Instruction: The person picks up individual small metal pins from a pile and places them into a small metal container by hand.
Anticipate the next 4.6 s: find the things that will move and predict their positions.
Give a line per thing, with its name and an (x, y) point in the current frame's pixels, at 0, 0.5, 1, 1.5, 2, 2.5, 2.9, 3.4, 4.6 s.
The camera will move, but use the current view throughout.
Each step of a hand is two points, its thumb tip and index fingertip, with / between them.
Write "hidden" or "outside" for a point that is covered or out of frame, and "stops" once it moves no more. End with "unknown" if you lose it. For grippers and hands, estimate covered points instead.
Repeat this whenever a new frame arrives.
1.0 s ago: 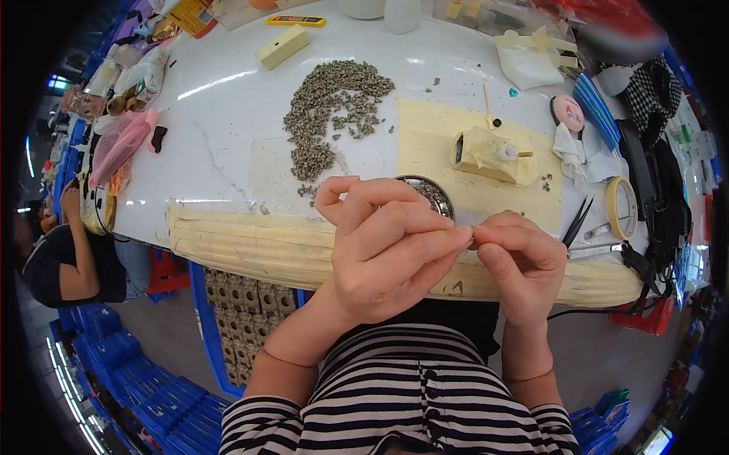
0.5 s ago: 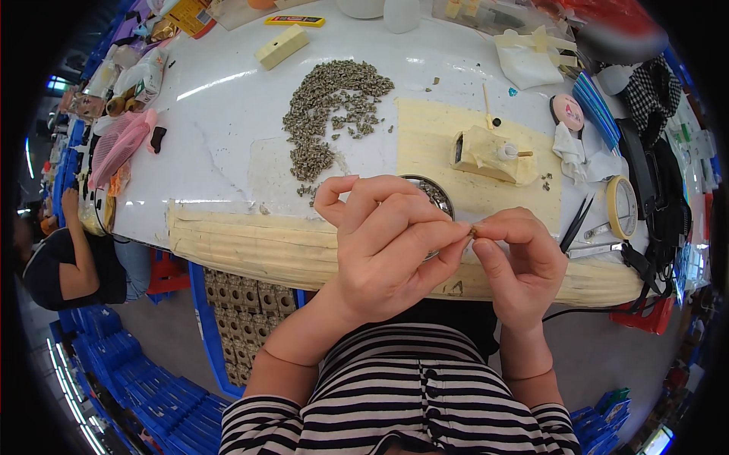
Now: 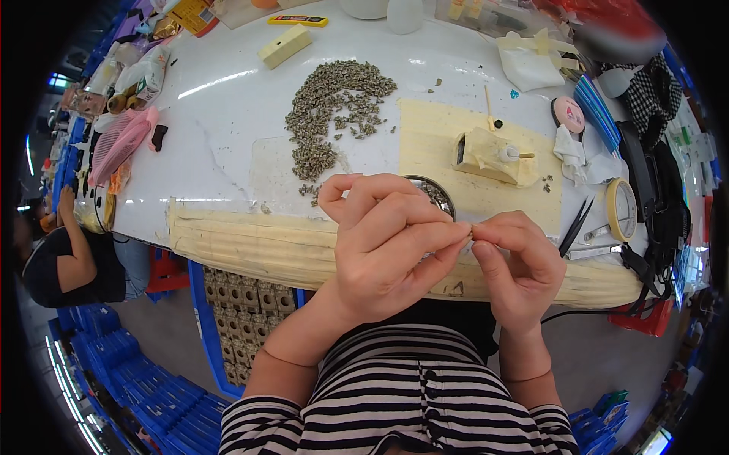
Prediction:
small metal pin: (470, 233) (420, 236) (413, 233) hidden hidden hidden hidden hidden hidden
left hand: (443, 239)/(456, 228) (407, 244)/(409, 239) (400, 241)/(402, 233) (392, 236)/(399, 224) (376, 98)/(365, 99) (408, 160)/(410, 150) (391, 200)/(390, 180) (351, 278)/(351, 257) (428, 275)/(437, 263)
right hand: (467, 246)/(473, 228) (462, 243)/(468, 224) (456, 244)/(462, 230) (454, 245)/(459, 234) (455, 244)/(460, 234) (459, 242)/(464, 233) (472, 238)/(481, 230) (466, 209)/(461, 188) (442, 276)/(444, 258)

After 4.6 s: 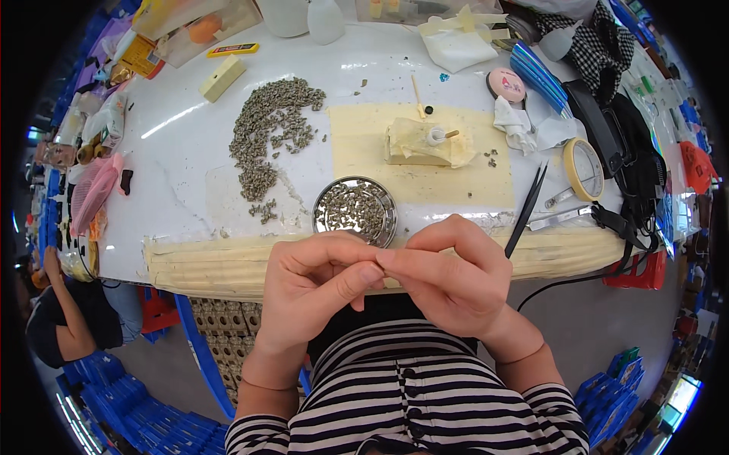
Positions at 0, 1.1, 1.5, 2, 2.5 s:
left hand: (371, 270)/(379, 258) (382, 252)/(384, 241) (381, 258)/(380, 246) (380, 257)/(380, 244) (386, 261)/(384, 243)
right hand: (391, 269)/(380, 251) (402, 247)/(389, 230) (394, 250)/(392, 237) (399, 243)/(399, 233) (397, 243)/(400, 231)

